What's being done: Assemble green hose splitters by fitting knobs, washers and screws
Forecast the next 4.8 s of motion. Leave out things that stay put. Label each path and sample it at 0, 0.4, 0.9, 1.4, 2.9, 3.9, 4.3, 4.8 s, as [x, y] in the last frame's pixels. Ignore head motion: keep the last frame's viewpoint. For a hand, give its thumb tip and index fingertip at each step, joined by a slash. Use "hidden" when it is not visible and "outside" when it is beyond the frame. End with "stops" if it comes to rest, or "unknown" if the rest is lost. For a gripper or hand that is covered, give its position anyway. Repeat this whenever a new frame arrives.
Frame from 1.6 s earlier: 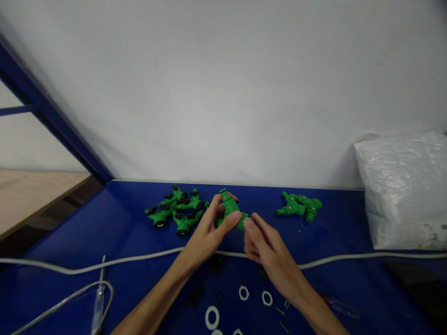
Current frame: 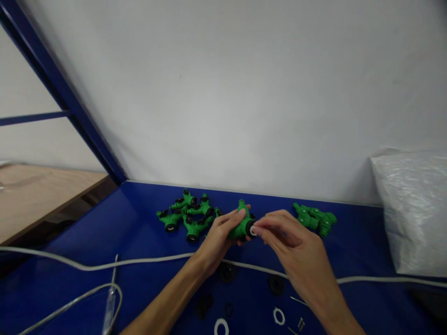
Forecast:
green hose splitter with black fittings: [242, 223] [245, 225] [243, 226] [255, 216] [251, 217] [253, 220] [240, 223] [237, 235]
white hexagonal washer: [253, 230] [253, 231] [254, 232] [260, 222] [252, 222] hidden hidden hidden
left hand: [246, 210]/[252, 210] [246, 210]/[251, 234] [244, 210]/[250, 227] [248, 217]/[250, 207] [248, 219]/[250, 215] [193, 195]/[197, 187] [179, 192]/[185, 184] [175, 255]/[184, 243]
right hand: [253, 226]/[256, 231] [252, 228]/[247, 219] [252, 231]/[242, 218] [258, 220]/[253, 209] [256, 227]/[249, 213] [261, 221]/[261, 215] [250, 234]/[251, 226] [243, 244]/[245, 238]

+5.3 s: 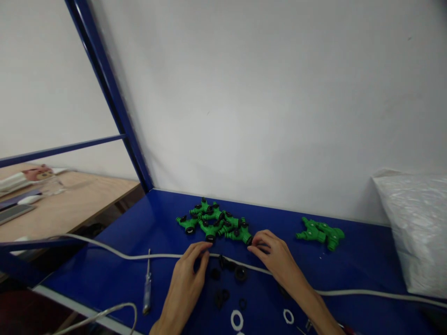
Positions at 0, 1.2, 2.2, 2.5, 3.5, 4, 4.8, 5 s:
green hose splitter with black fittings: [242, 234] [235, 220] stops
green hose splitter body: [311, 232] [306, 229] [264, 224] [244, 211] [251, 223] [261, 232] [265, 238] [265, 238]
black valve knob: hidden hidden hidden hidden [275, 236] [281, 228] stops
left hand: [206, 252]/[213, 246] [226, 279]/[236, 269] [267, 217]/[272, 210] [243, 202]/[247, 202] [252, 207]/[261, 212] [262, 212]/[270, 216] [269, 218]/[273, 224] [269, 218]/[272, 224]
right hand: [246, 243]/[253, 249] [306, 236]/[295, 231] [272, 255]/[263, 240] [258, 266]/[247, 256] [275, 241]/[273, 234] [287, 235]/[289, 228] [287, 233]/[286, 224] [280, 238]/[278, 225]

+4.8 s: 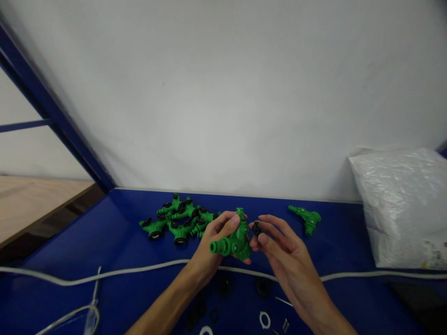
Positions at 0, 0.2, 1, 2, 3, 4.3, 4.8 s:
green hose splitter body: [236, 241] [235, 240] [234, 243] [245, 219] [247, 224] [242, 229] [239, 232]
black valve knob: [256, 229] [253, 229] [247, 230] [257, 231] [256, 233] [254, 231] [250, 238]
left hand: [240, 216]/[246, 221] [240, 217]/[246, 221] [242, 219]/[239, 218] [253, 232]/[247, 252] [252, 229]/[241, 243] [248, 224]/[245, 218] [243, 221]/[240, 222]
right hand: [260, 234]/[259, 221] [252, 241]/[251, 223] [261, 245]/[246, 233] [261, 234]/[258, 232] [262, 234]/[253, 239] [260, 236]/[256, 233] [254, 242]/[252, 243]

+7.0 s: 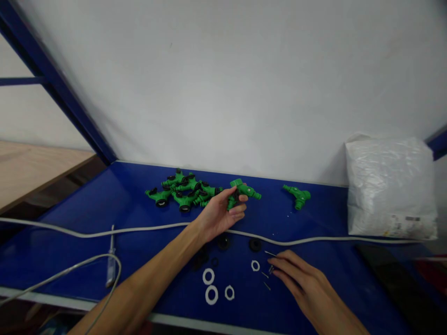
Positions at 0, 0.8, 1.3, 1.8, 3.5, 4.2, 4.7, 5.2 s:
black valve knob: [236, 197] [233, 197] [238, 202] [238, 206] [232, 197] [234, 200] stops
small metal screw: [272, 270] [264, 253] [238, 204] [237, 206] [230, 198] [234, 201] [235, 200] [239, 200]
screwdriver with red and clear handle: [272, 255] [272, 255] [272, 255] [272, 255] [303, 267] [286, 225] [276, 218] [263, 212]
left hand: [239, 188]/[241, 191] [235, 190]/[241, 188] [241, 195]/[244, 195] [244, 198]/[241, 197] [232, 191]/[240, 186] [236, 192]/[241, 187] stops
right hand: [276, 273]/[266, 266] [264, 246]/[264, 249] [246, 206]/[244, 207] [242, 205]/[246, 206] [313, 285]/[299, 263] [296, 243]/[274, 224] [289, 235]/[258, 220] [291, 229]/[260, 214]

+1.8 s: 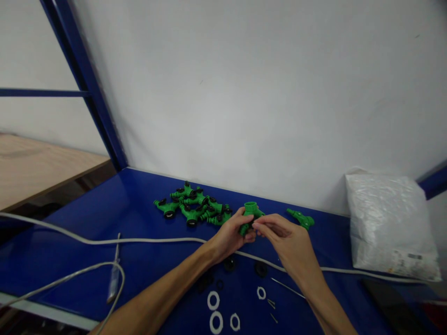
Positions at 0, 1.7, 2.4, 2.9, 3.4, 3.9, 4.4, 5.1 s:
black valve knob: [249, 225] [244, 216] [245, 219] stops
small metal screw: [252, 225] [246, 217] [249, 220] [250, 219] [254, 220] stops
screwdriver with red and clear handle: [297, 292] [311, 298] [297, 250] [287, 241] [275, 234] [287, 236] [285, 232] [281, 229]
left hand: [257, 218]/[252, 217] [244, 209]/[252, 205] [248, 211]/[252, 206] [250, 212]/[252, 206] [252, 212]/[251, 207] [253, 213]/[248, 209] stops
right hand: [254, 224]/[257, 226] [322, 319]/[306, 293] [308, 269]/[284, 247] [300, 259]/[270, 242] [303, 254]/[272, 235] [294, 244]/[278, 227] [289, 238]/[277, 226] [288, 235]/[285, 244]

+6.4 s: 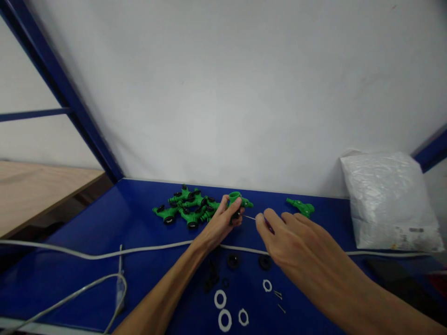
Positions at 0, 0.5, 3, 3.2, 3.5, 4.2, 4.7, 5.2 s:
green hose splitter body: [236, 203] [243, 210] [236, 209] [239, 209] [237, 208] [240, 210] stops
black valve knob: [236, 215] [245, 217] hidden [242, 213] stops
left hand: [242, 200]/[240, 203] [243, 198]/[250, 205] [235, 194]/[244, 204] [237, 194]/[246, 204] [235, 193]/[247, 204] [236, 196]/[246, 205] stops
right hand: [288, 236]/[262, 225] [280, 247]/[265, 246] [259, 221]/[253, 219] [262, 219]/[260, 224] [269, 231]/[245, 209] [266, 218]/[264, 226] [272, 225]/[260, 227] [278, 221]/[263, 219]

